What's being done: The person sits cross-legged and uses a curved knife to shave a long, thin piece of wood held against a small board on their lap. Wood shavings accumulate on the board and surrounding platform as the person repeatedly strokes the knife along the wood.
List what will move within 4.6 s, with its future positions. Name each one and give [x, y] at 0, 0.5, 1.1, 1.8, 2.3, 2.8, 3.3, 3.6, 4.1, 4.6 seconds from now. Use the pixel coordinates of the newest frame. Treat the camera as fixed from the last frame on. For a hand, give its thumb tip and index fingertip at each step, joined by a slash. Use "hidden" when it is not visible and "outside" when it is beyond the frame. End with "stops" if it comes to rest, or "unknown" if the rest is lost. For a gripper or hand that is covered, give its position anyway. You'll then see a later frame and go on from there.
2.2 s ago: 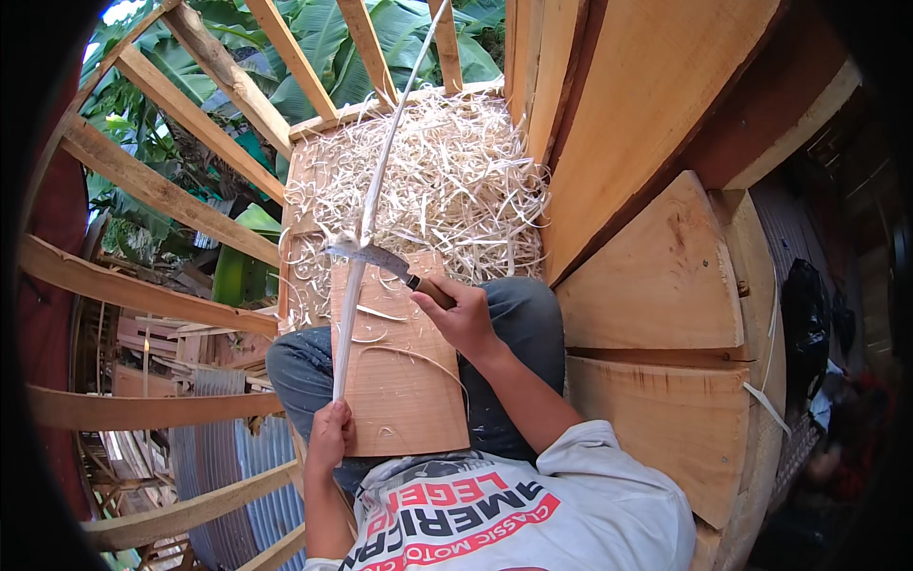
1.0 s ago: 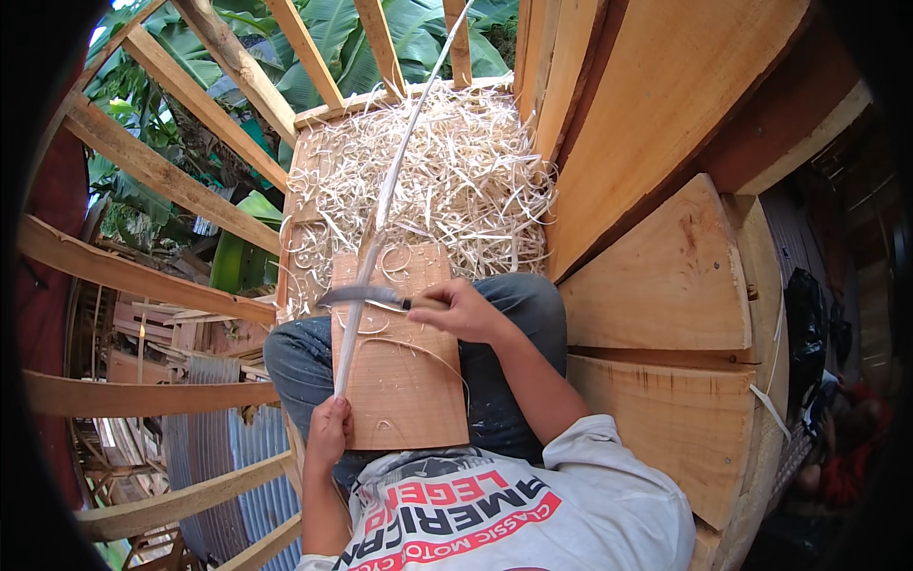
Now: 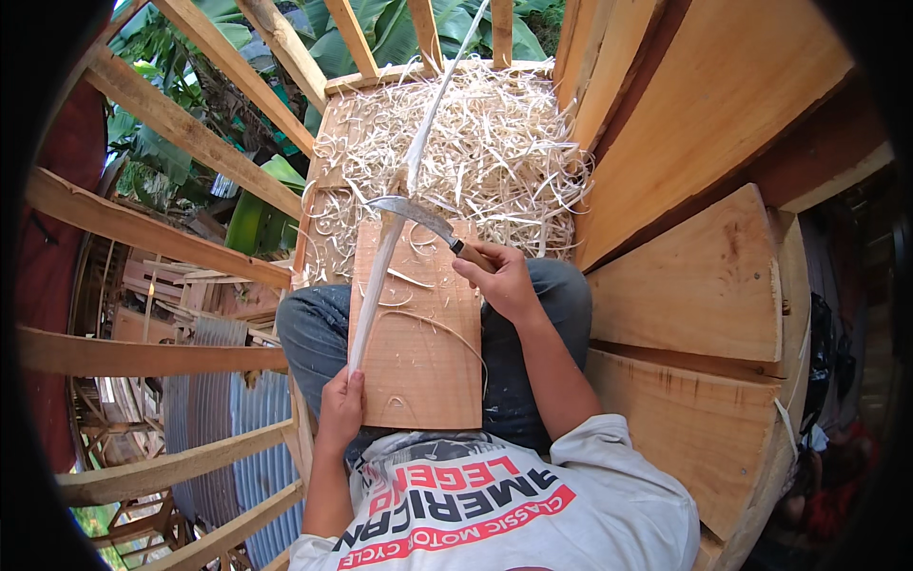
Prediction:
curved knife with wooden handle: [438, 227] [417, 254] [445, 235] [451, 229] [439, 235] [425, 264] [461, 229] [417, 280] [441, 236] [438, 255]
long thin wooden stick with a knot: [404, 183] [406, 167] [429, 163] [433, 164] [421, 163] [419, 156] [429, 188] [408, 179] [405, 192] [412, 189]
left hand: [358, 368]/[364, 385] [358, 372]/[362, 384] [361, 379]/[372, 395] [358, 382]/[371, 397] [355, 383]/[366, 403] [360, 386]/[363, 399] [379, 417]/[378, 424] [363, 402]/[371, 405] [371, 418]/[370, 427] [391, 425]/[391, 430]
right hand: [455, 264]/[456, 258] [438, 291]/[446, 273] [450, 271]/[484, 280] [448, 267]/[480, 276] [442, 267]/[469, 278] [438, 287]/[480, 288] [466, 254]/[506, 272] [434, 292]/[477, 292] [446, 265]/[487, 277] [444, 272]/[489, 279]

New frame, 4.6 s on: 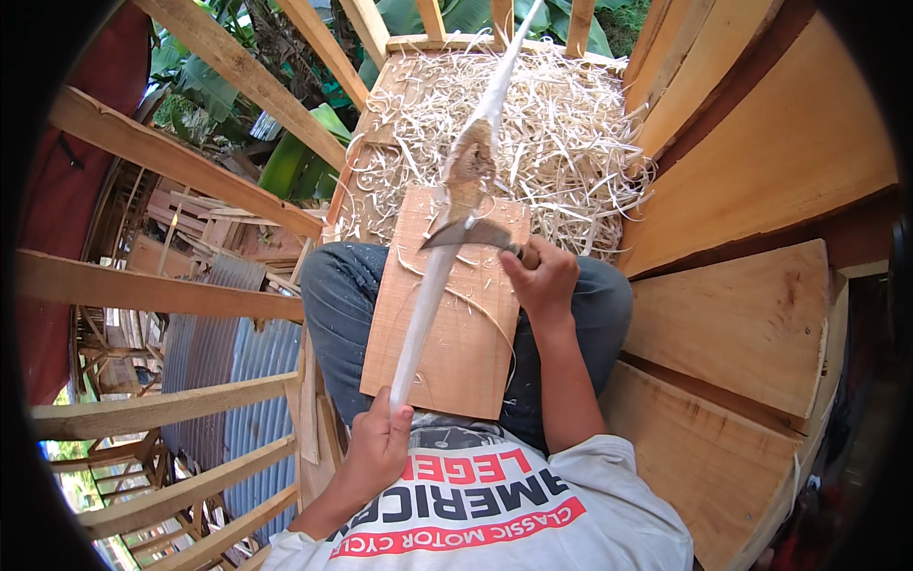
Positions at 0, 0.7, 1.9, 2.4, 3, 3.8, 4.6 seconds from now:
curved knife with wooden handle: [486, 234] [454, 258] [455, 244] [458, 257] [586, 181] [507, 237] [493, 227]
long thin wooden stick with a knot: [472, 160] [453, 158] [446, 176] [468, 155] [485, 153] [515, 149] [475, 144]
left hand: [407, 405]/[404, 409] [389, 390]/[394, 411] [377, 406]/[383, 425] [383, 393]/[391, 411] [387, 381]/[394, 400] [397, 355]/[387, 358] [376, 333]/[379, 351]
right hand: [490, 253]/[533, 269] [465, 276]/[503, 277] [471, 267]/[511, 275] [474, 261]/[510, 271] [540, 211]/[542, 245] [503, 254]/[539, 275] [498, 245]/[535, 264]

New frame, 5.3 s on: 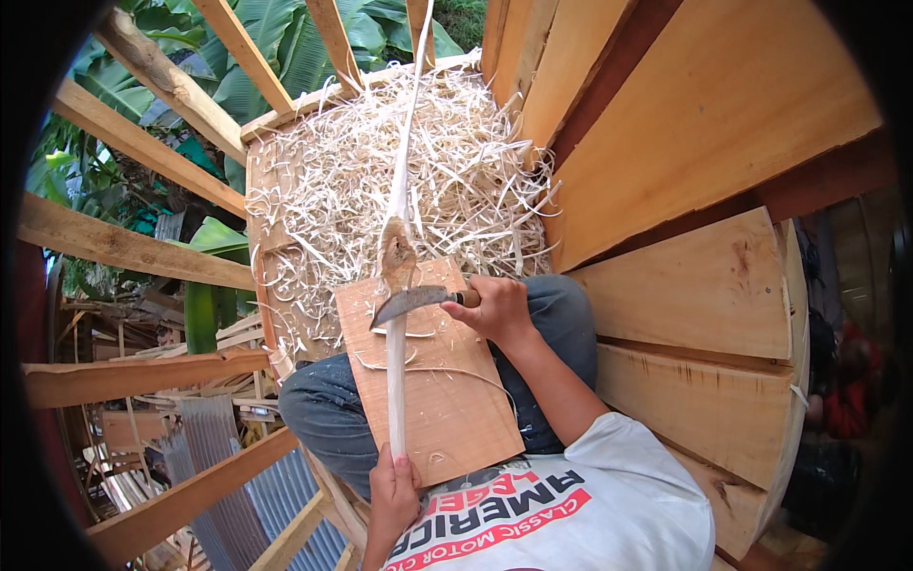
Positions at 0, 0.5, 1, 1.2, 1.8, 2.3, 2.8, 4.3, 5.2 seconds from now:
curved knife with wooden handle: [427, 295] [430, 293] [444, 274] [451, 267] [436, 324] [450, 281] [446, 299] [429, 333] [444, 323]
long thin wooden stick with a knot: [398, 250] [383, 228] [399, 238] [402, 240] [398, 247] [412, 250] [405, 253] [410, 267] [402, 257]
left hand: [401, 453]/[410, 464] [386, 439]/[397, 452] [408, 456]/[411, 457] [408, 455]/[414, 456] [411, 453]/[412, 454] [412, 451]/[413, 454] [414, 451]/[414, 456] [407, 452]/[414, 458] [398, 463]/[409, 469]
right hand: [441, 303]/[482, 301] [441, 308]/[479, 306] [452, 294]/[491, 299] [456, 287]/[497, 295] [442, 330]/[490, 306] [456, 304]/[501, 303] [456, 307]/[504, 291] [444, 349]/[484, 339] [463, 345]/[498, 348]

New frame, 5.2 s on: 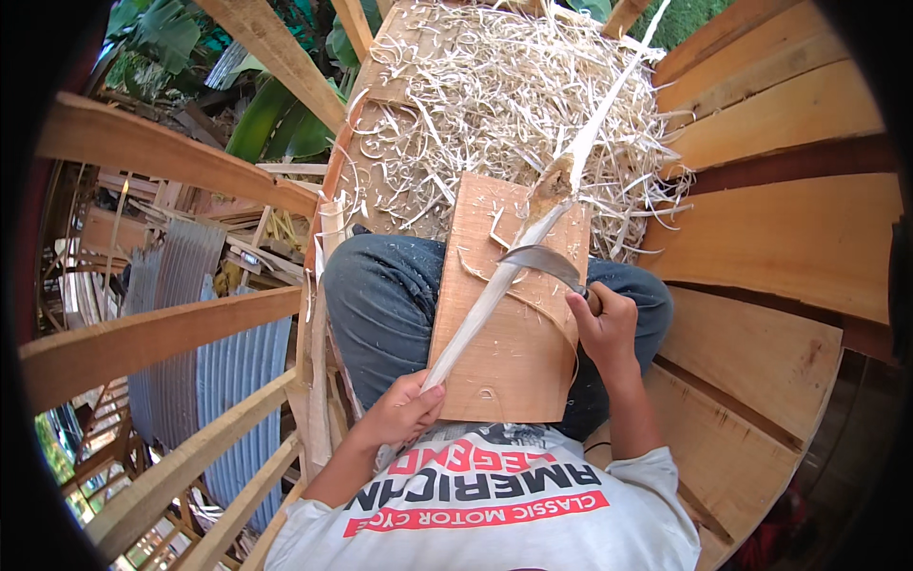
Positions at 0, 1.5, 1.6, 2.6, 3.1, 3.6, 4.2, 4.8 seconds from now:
curved knife with wooden handle: [556, 266] [700, 246] [695, 250] [608, 269] [705, 199] [578, 257] [643, 224] [556, 278]
long thin wooden stick with a knot: [556, 183] [728, 167] [731, 169] [711, 106] [692, 143] [637, 125] [549, 98] [611, 141]
left hand: [440, 388]/[445, 398] outside outside [543, 307]/[531, 316] [529, 360]/[520, 362] [496, 341]/[489, 352] [462, 343]/[462, 351] [492, 337]/[481, 344]
right hand: [566, 296]/[593, 315] [652, 269]/[648, 245] [651, 269]/[645, 245] [613, 302]/[639, 321] [710, 226]/[713, 273] [583, 284]/[632, 308] [652, 250]/[663, 288] [564, 301]/[600, 314]

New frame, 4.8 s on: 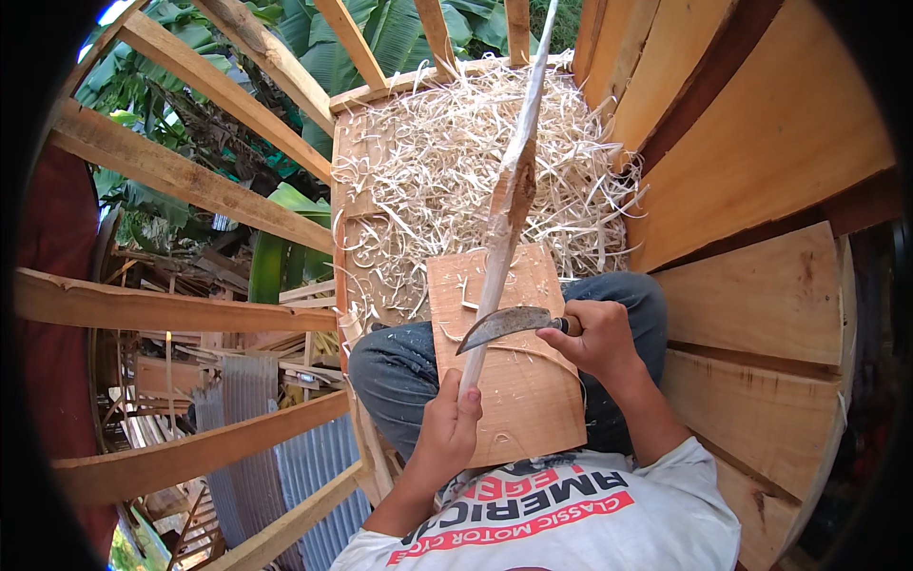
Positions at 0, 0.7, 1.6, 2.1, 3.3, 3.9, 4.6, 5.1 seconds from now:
curved knife with wooden handle: [522, 318] [540, 282] [509, 330] [571, 257] [508, 337] [518, 331] [544, 268] [517, 314]
long thin wooden stick with a knot: [515, 183] [513, 193] [504, 208] [503, 213] [516, 219] [530, 219] [521, 211] [517, 208]
left hand: [473, 386]/[473, 394] [489, 414]/[479, 417] [477, 408]/[486, 419] [468, 406]/[481, 417] [477, 419]/[479, 428] [487, 421]/[495, 429] [477, 411]/[486, 418] [474, 409]/[484, 414]
right hand: [534, 336]/[578, 333] [549, 290]/[610, 288] [520, 341]/[570, 328] [565, 301]/[590, 314] [522, 354]/[565, 348] [539, 336]/[576, 329] [554, 300]/[585, 308] [535, 332]/[564, 329]

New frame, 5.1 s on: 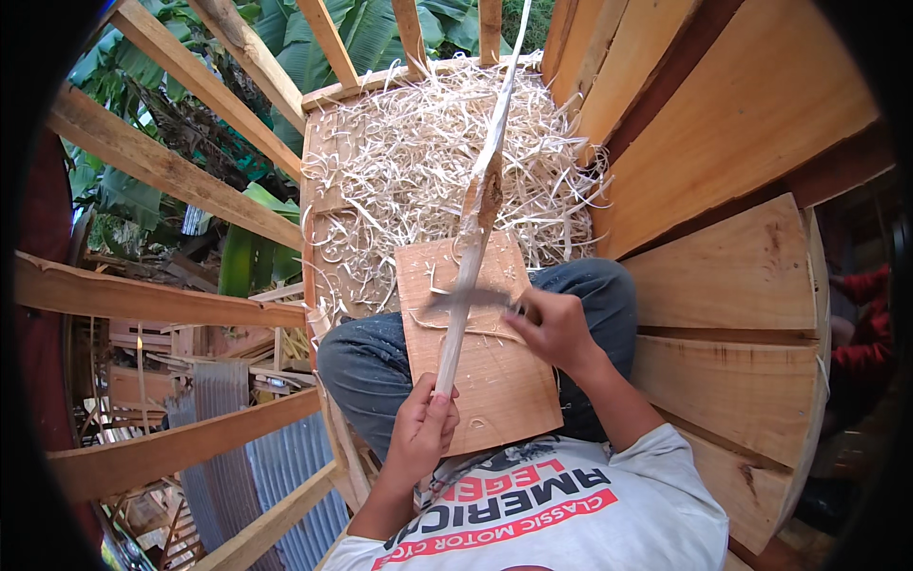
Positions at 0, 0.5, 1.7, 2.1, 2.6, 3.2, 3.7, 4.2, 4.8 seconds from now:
curved knife with wooden handle: [485, 298] [481, 308] [498, 281] [490, 280] [473, 326] [509, 313] [541, 261] [526, 261] [509, 252]
long thin wooden stick with a knot: [484, 193] [491, 186] [500, 195] [500, 201] [487, 191] [496, 190] [515, 195] [495, 190] [496, 187]
left hand: [445, 393]/[456, 398] [451, 392]/[462, 395] [451, 391]/[463, 393] [468, 394]/[463, 384] [440, 413]/[443, 430] [459, 436]/[460, 446] [469, 444]/[469, 459] [455, 439]/[455, 454] [456, 438]/[450, 449]
right hand: [504, 316]/[532, 313] [499, 324]/[522, 322] [511, 311]/[533, 313] [457, 335]/[475, 338] [472, 351]/[493, 352] [517, 324]/[569, 322] [547, 274]/[591, 284] [539, 295]/[564, 303] [520, 309]/[541, 304]

